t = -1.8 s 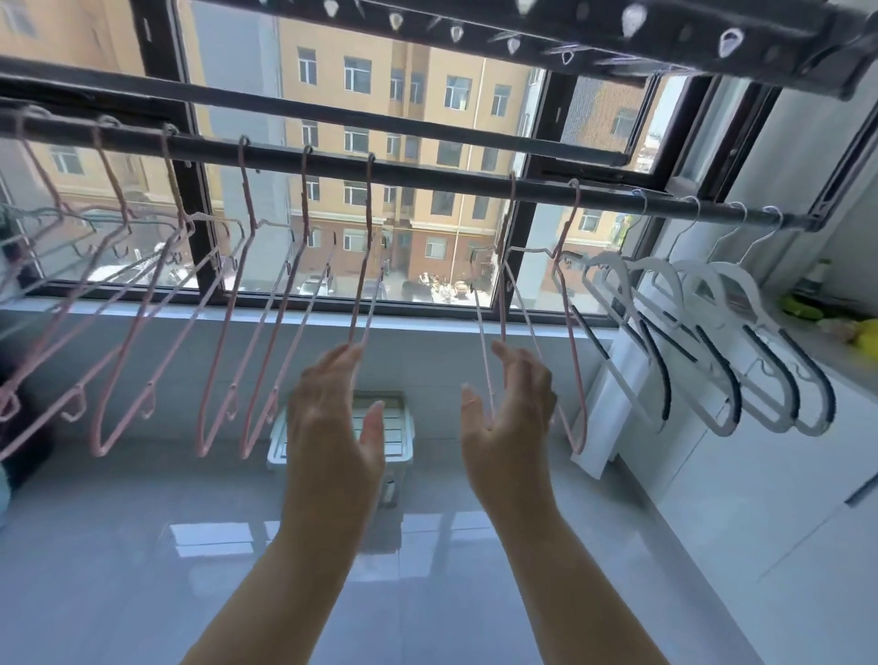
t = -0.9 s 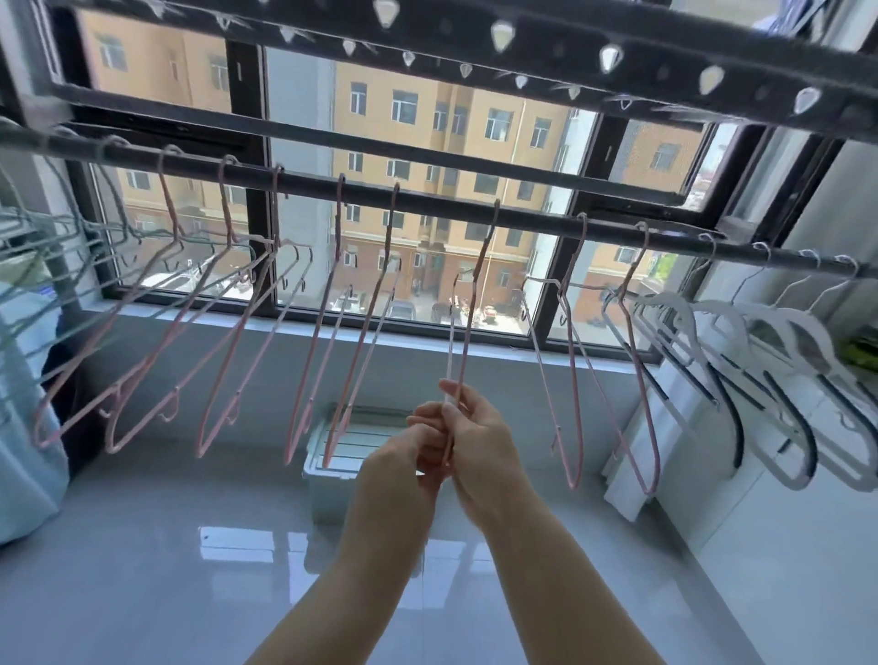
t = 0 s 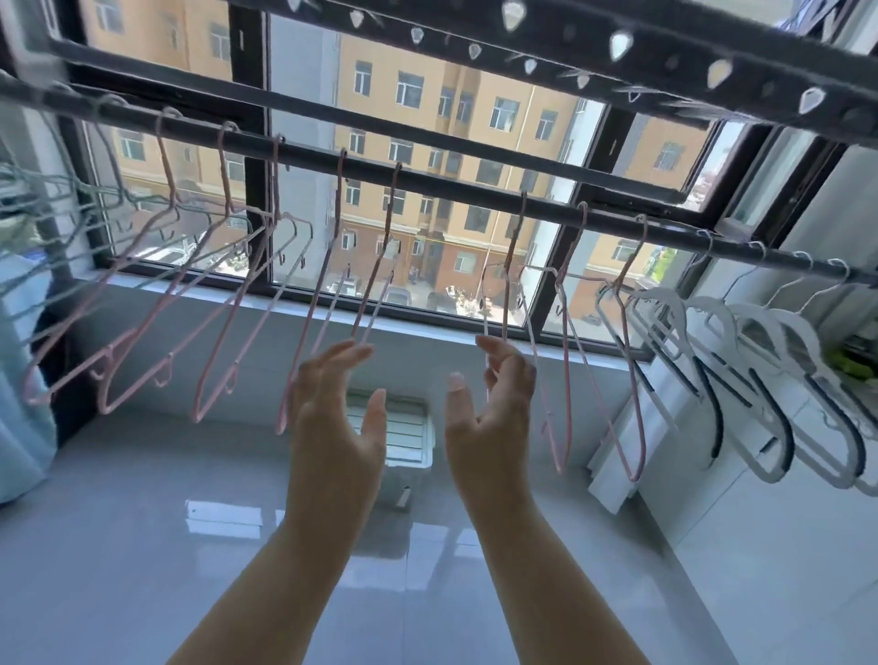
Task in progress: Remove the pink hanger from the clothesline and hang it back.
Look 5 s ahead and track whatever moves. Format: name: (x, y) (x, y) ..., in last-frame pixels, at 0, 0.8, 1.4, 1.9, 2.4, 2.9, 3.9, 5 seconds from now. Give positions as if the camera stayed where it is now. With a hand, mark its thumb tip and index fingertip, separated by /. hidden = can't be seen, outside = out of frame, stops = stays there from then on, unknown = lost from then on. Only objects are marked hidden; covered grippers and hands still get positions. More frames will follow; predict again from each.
pink wire hanger: (247, 308) (247, 308) (247, 308) (247, 308) (247, 308) (247, 308) (246, 304) (294, 300)
pink wire hanger: (318, 313) (318, 313) (318, 313) (318, 313) (320, 304) (330, 303) (354, 316) (354, 316)
pink wire hanger: (373, 308) (393, 312) (428, 315) (435, 319) (415, 328) stops
pink wire hanger: (499, 322) (493, 342) stops
left hand: (377, 394)/(369, 349) (366, 423)/(376, 408) (399, 435)/(407, 426) (360, 409)/(371, 381) (274, 403)/(287, 371) (291, 413)/(293, 376) (214, 409)/(223, 381) (226, 396)/(247, 389)
right hand: (455, 373)/(471, 338) (370, 385)/(366, 355) (403, 394)/(396, 366) (403, 381)/(408, 365) (282, 371)/(309, 330) (300, 374)/(279, 343) (218, 390)/(253, 333) (245, 376)/(229, 342)

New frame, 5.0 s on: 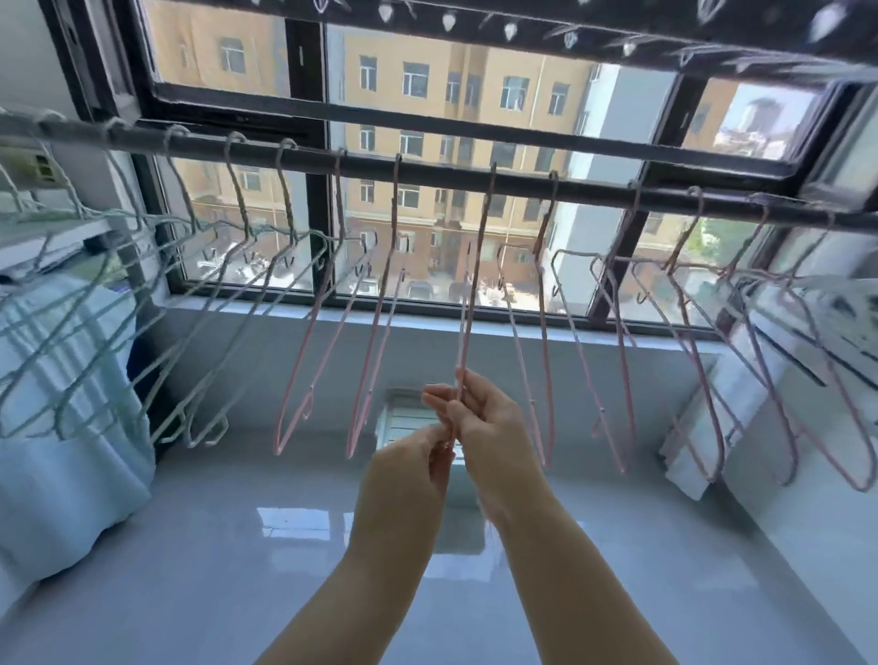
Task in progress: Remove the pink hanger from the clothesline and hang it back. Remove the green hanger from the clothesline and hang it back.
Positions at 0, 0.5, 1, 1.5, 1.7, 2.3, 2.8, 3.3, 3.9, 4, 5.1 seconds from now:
pink wire hanger: (318, 329) (318, 329) (318, 329) (318, 329) (318, 329) (318, 329) (307, 310) (329, 316) stops
green wire hanger: (254, 329) (254, 329) (254, 329) (254, 329) (254, 329) (254, 329) (254, 329) (254, 329) (254, 329) (260, 303) (283, 321)
left hand: (452, 435)/(467, 425) (355, 429)/(334, 372) (373, 520)/(358, 503) (350, 453)/(364, 454) (362, 454)/(375, 445) (273, 433)/(255, 376) (268, 433)/(282, 396) (286, 425)/(304, 391) (192, 413)/(194, 356) (189, 422)/(207, 380) (115, 426)/(124, 370)
right hand: (453, 411)/(438, 378) (396, 390)/(418, 331) (325, 391)/(361, 326) (367, 379)/(359, 344) (372, 382)/(372, 341) (276, 354)/(308, 299) (280, 374)/(278, 332) (308, 376)/(304, 331) (213, 351)/(246, 304) (207, 356)/(239, 324) (142, 359)/(182, 312)

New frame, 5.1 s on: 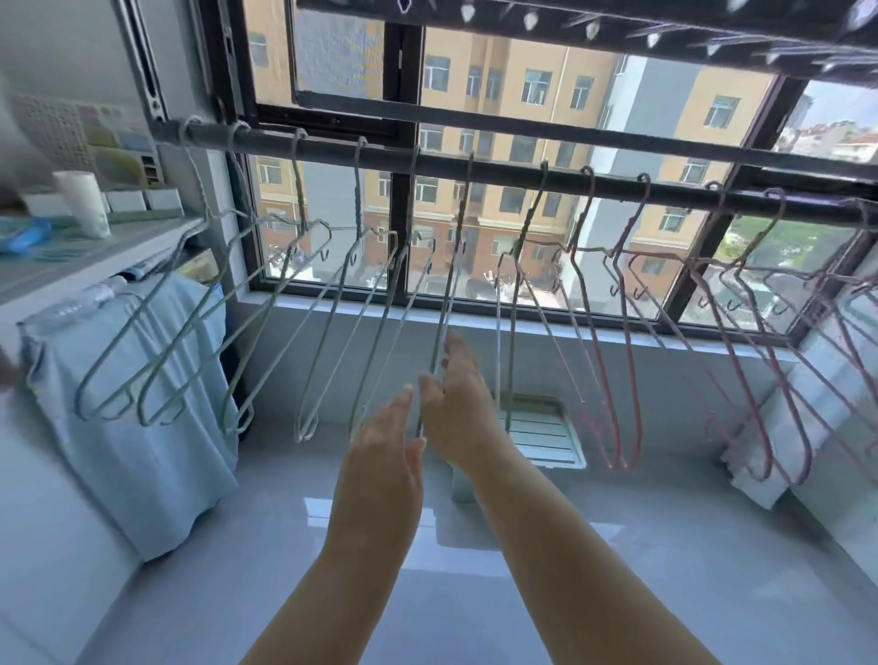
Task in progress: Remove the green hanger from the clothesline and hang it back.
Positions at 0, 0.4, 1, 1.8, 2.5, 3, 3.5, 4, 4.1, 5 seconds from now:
green wire hanger: (274, 315) (274, 315) (274, 315) (274, 315) (274, 315) (274, 315) (274, 315) (274, 315) (274, 315) (288, 291)
green wire hanger: (336, 326) (336, 326) (336, 326) (336, 326) (336, 326) (337, 294) (331, 294) (289, 296) stops
green wire hanger: (388, 329) (388, 329) (388, 329) (395, 304) (373, 310) stops
green wire hanger: (443, 322) (463, 321) (464, 297) (442, 322) stops
left hand: (418, 434)/(417, 381) (441, 433)/(453, 448) (419, 408)/(403, 367) (387, 426)/(401, 379) (304, 392)/(295, 344) (307, 426)/(307, 368) (317, 414)/(331, 379) (255, 397)/(256, 358) (228, 388)/(225, 346) (255, 405)/(270, 378)
right hand: (423, 370)/(440, 325) (452, 380)/(429, 361) (426, 353)/(459, 288) (394, 356)/(397, 315) (314, 314)/(343, 269) (324, 350)/(343, 298) (336, 344)/(354, 298) (292, 309)/(328, 262) (250, 312)/(281, 264) (277, 338)/(283, 301)

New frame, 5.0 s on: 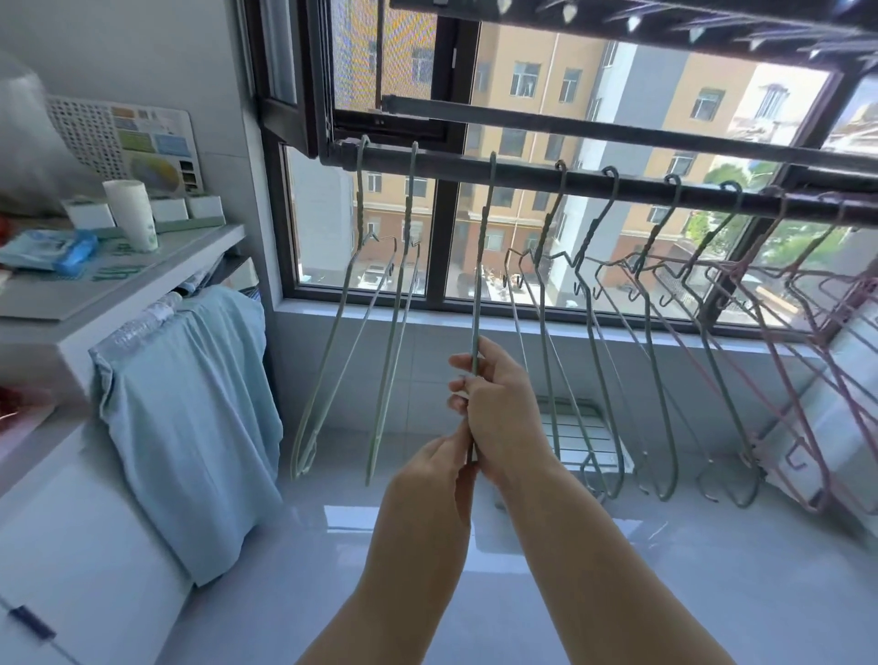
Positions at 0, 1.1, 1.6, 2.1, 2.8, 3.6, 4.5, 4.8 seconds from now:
green wire hanger: (395, 336) (426, 326) (417, 344) stops
green wire hanger: (476, 329) (478, 331) (478, 331) (474, 326) (495, 327) (498, 342) stops
green wire hanger: (540, 350) (540, 350) (540, 350) (540, 350) (540, 350) (573, 343) (559, 347) (561, 347)
green wire hanger: (587, 354) (587, 354) (587, 354) (587, 354) (587, 354) (587, 354) (594, 350) (608, 349)
left hand: (478, 463)/(489, 431) (419, 448)/(431, 412) (419, 451)/(412, 388) (474, 375)/(465, 329) (490, 391)/(487, 343) (583, 389)/(573, 347) (586, 396)/(563, 353) (591, 392)/(559, 341)
right hand: (466, 381)/(460, 338) (422, 369)/(421, 318) (419, 357)/(439, 315) (464, 434)/(485, 380) (488, 441)/(484, 383) (577, 455)/(562, 394) (606, 388)/(598, 356) (619, 386)/(613, 352)

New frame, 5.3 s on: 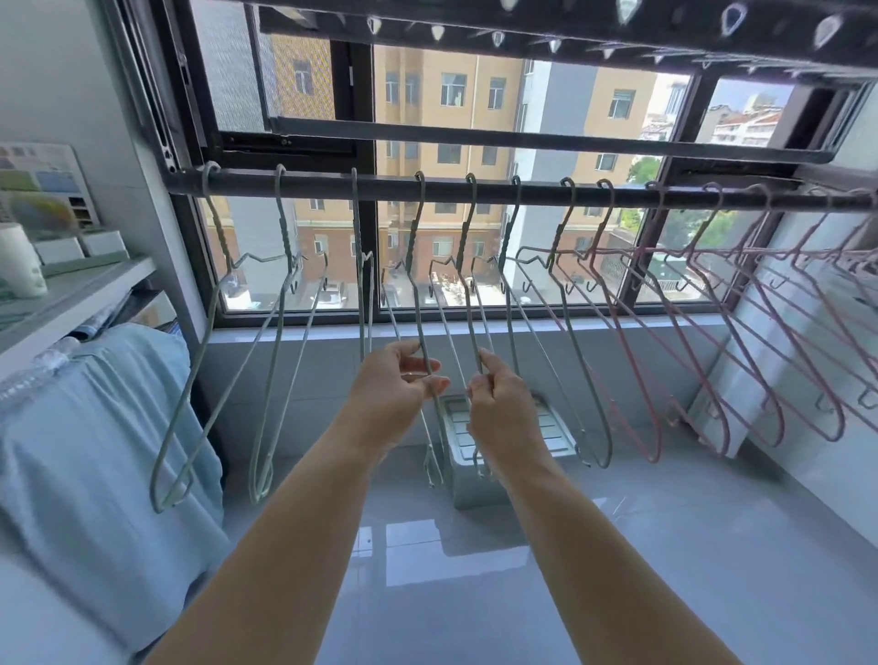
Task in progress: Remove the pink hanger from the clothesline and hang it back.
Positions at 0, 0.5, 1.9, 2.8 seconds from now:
green wire hanger: (414, 343) (435, 353) stops
green wire hanger: (506, 336) (521, 333) (547, 348) (547, 348)
green wire hanger: (567, 343) (567, 343) (579, 327) (590, 329)
left hand: (452, 379)/(423, 338) (516, 351)/(508, 300) (612, 369)/(591, 322) (616, 372)/(602, 318)
right hand: (473, 369)/(477, 342) (513, 381)/(524, 355) (653, 363)/(640, 335) (705, 361)/(690, 345)

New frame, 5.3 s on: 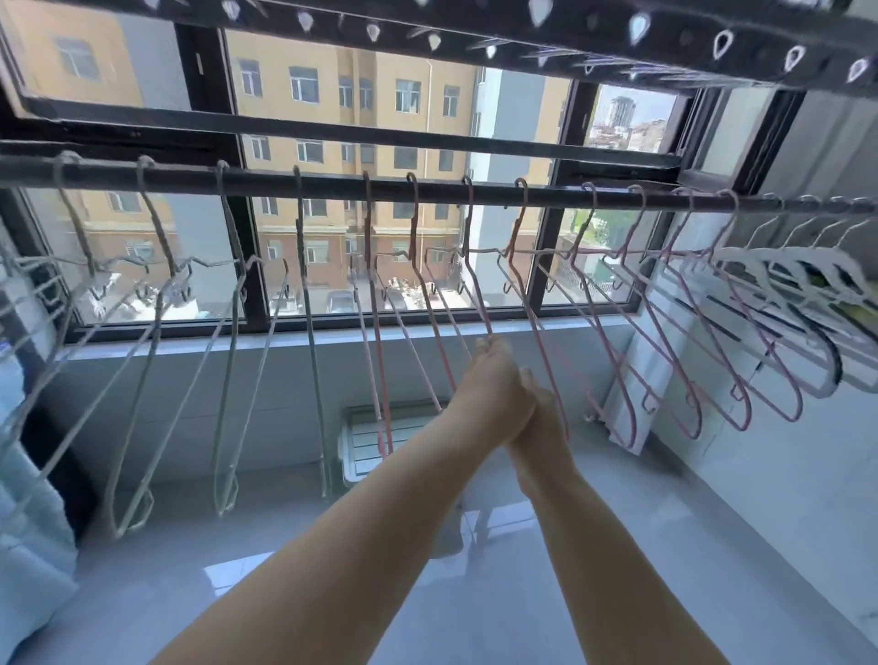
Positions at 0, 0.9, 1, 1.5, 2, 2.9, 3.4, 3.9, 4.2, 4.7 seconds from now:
pink wire hanger: (530, 333) (531, 321) (537, 321) (550, 323) (561, 329) stops
pink wire hanger: (593, 333) (593, 333) (593, 333) (593, 333) (593, 333) (616, 325) (627, 321) (649, 316) (663, 311) (663, 311)
left hand: (521, 366)/(498, 354) (572, 364)/(549, 340) (577, 367)/(552, 336) (592, 364)/(566, 334) (609, 450)/(574, 376) (646, 372)/(616, 354) (635, 370)/(621, 349) (648, 369)/(629, 347) (696, 344)/(668, 297) (690, 349)/(662, 324)
right hand: (513, 386)/(488, 397) (551, 392)/(548, 383) (554, 397)/(550, 385) (567, 391)/(559, 382) (617, 476)/(617, 443) (618, 390)/(613, 406) (650, 383)/(621, 376) (664, 394)/(646, 367) (693, 373)/(697, 345) (689, 362)/(665, 364)

